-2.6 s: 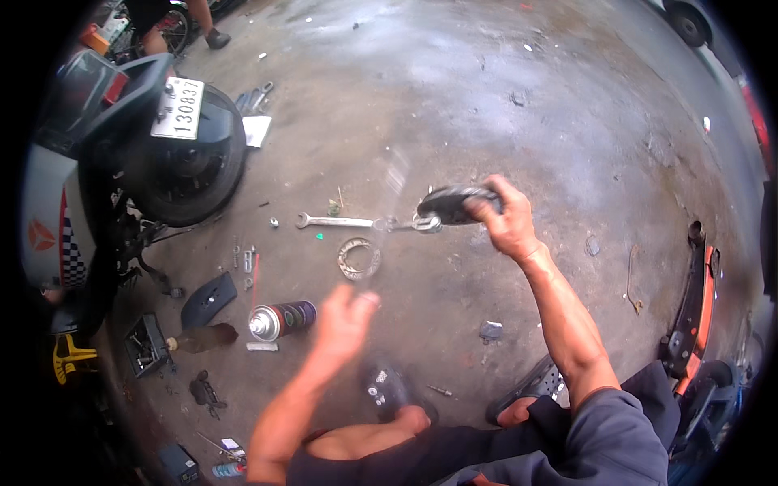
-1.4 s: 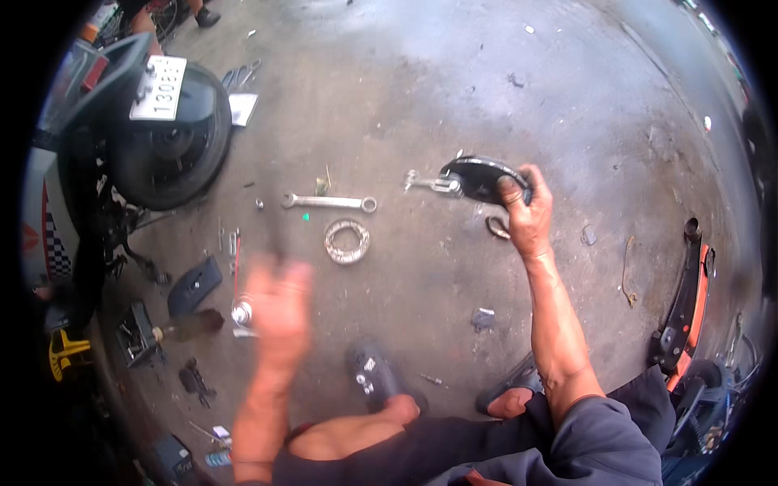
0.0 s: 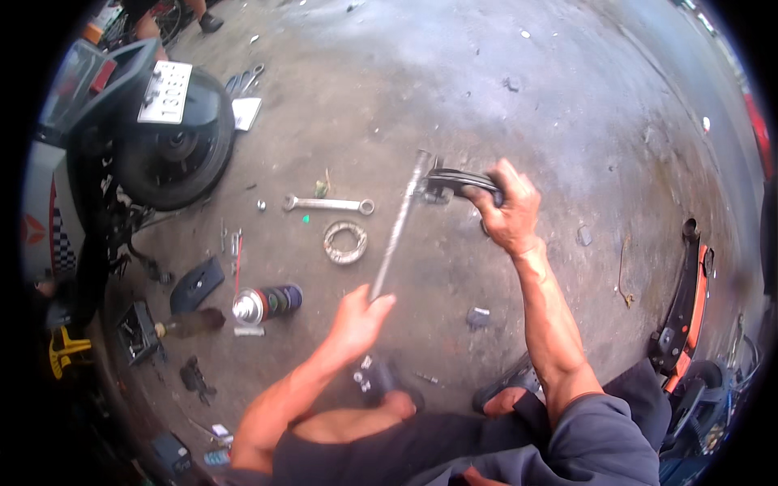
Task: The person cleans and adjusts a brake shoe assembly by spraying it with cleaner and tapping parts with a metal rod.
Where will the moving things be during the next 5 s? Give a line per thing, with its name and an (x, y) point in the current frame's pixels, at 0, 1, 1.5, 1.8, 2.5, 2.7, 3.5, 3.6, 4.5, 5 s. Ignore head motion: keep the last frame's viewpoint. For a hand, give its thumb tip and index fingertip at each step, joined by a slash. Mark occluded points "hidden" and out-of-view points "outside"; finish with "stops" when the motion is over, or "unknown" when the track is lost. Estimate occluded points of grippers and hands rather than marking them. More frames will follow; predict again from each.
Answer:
round dark brake backing plate with lever: (462, 186) (470, 183) (470, 206) (460, 203) (456, 227) (448, 233) (401, 267) (407, 272) (448, 285) (430, 247)
long metal rod: (397, 231) (384, 223) (378, 219) (409, 226) (356, 280) (353, 321) (349, 334) stops
left hand: (386, 298)/(377, 309) (337, 251)/(329, 266) (367, 278)/(357, 291) (409, 296)/(397, 305) (350, 338)/(339, 334) (330, 357)/(314, 342) (403, 301)/(405, 298) (409, 304)/(412, 302) (453, 326)/(452, 327) (446, 290)/(446, 291)
right hand: (468, 186)/(489, 181) (503, 180)/(508, 182) (495, 193)/(499, 196) (470, 198)/(482, 190) (487, 205)/(469, 212) (477, 209)/(461, 217) (433, 254)/(432, 240) (448, 241)/(431, 237) (447, 264)/(457, 254) (422, 230)/(425, 216)

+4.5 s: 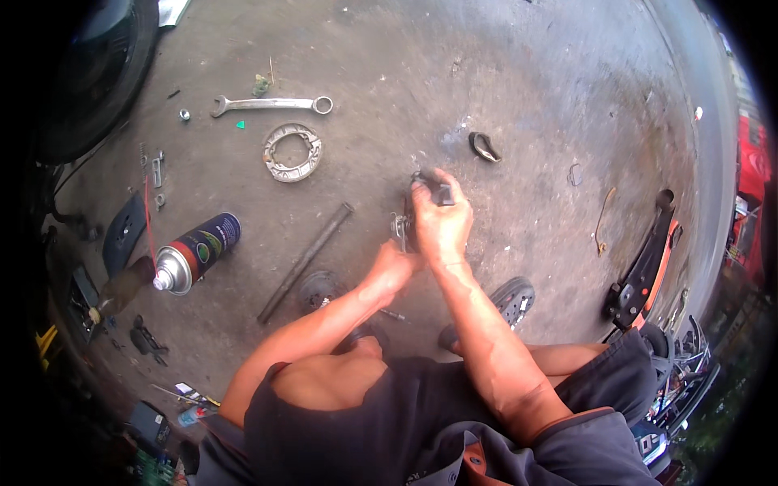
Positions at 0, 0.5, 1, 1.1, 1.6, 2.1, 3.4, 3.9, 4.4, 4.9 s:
round dark brake backing plate with lever: (422, 209) (406, 163) (390, 164) (390, 162) (389, 158) (376, 150) (381, 155) (399, 148) (392, 120) (383, 115)
long metal rod: (305, 262) (305, 262) (305, 262) (305, 262) (305, 262) (305, 262) (305, 262) (311, 261) (341, 271) (155, 463)
left hand: (425, 259)/(423, 259) (422, 219)/(420, 219) (409, 198)/(408, 201) (408, 198)/(408, 202) (401, 212)/(397, 223) (382, 202)/(375, 213) (363, 219)/(350, 195) (293, 315)/(272, 296) (361, 332)/(345, 325) (264, 354)/(240, 347)
right hand: (423, 183)/(434, 171) (398, 139)/(402, 121) (379, 137)/(381, 124) (380, 138)/(381, 126) (382, 126)/(382, 119) (352, 127)/(375, 116) (361, 179)/(379, 146) (387, 138)/(402, 116) (390, 88)/(399, 89) (381, 84)/(396, 75)

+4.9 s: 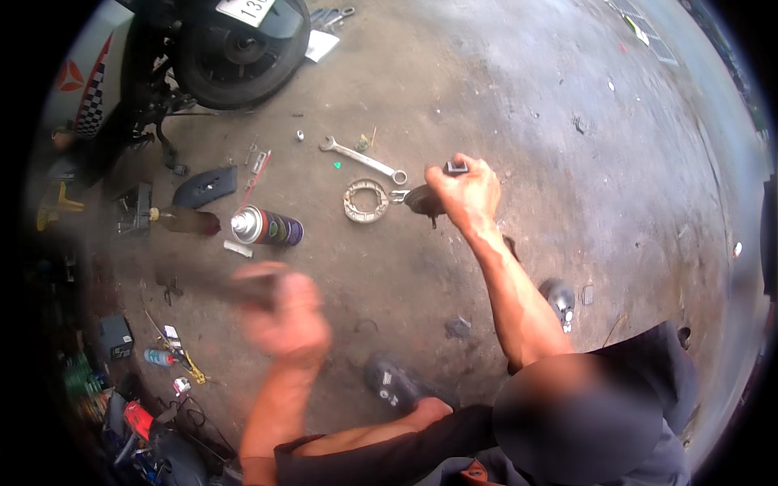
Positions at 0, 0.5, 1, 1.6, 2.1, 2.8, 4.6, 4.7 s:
round dark brake backing plate with lever: (432, 196) (417, 193) (447, 192) (427, 185) (466, 187) (442, 187) (426, 204) (445, 215)
long metal rod: (164, 275) (373, 237) (262, 215) (367, 219) (325, 198) (348, 221) (306, 241) (338, 246)
left hand: (292, 278)/(279, 268) (353, 298)/(336, 294) (299, 250)/(280, 244) (365, 283)/(352, 276) (341, 280)/(322, 273) (355, 287)/(340, 276) (345, 298)/(332, 284) (351, 317)/(338, 307)
right hand: (435, 173)/(449, 171) (412, 184)/(429, 168) (456, 166)/(469, 167) (438, 159)/(450, 158) (483, 155)/(486, 166) (452, 150)/(463, 160) (432, 181)/(443, 189) (470, 184)/(473, 196)

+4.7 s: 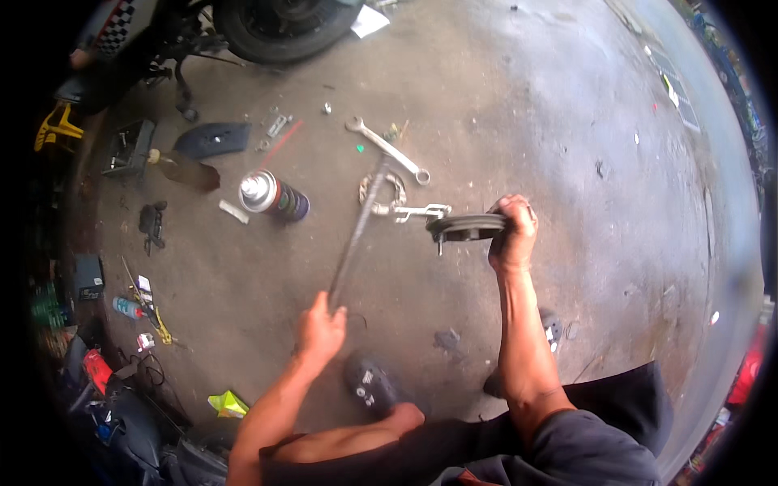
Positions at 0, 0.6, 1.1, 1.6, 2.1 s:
round dark brake backing plate with lever: (469, 227) (444, 251) (432, 240) (422, 254) (421, 263)
long metal rod: (357, 237) (346, 297) stops
aerosol spray can with red straw: (275, 197) (275, 197) (272, 191) (293, 275) (328, 306)
left hand: (345, 308)/(333, 295) (287, 247)/(229, 218) (282, 190)/(239, 162) (280, 252)/(239, 209) (342, 312)/(332, 268)
right hand: (501, 203)/(501, 215) (454, 230)/(452, 233) (450, 199)/(453, 215) (452, 225)/(443, 226) (454, 245)/(446, 248)

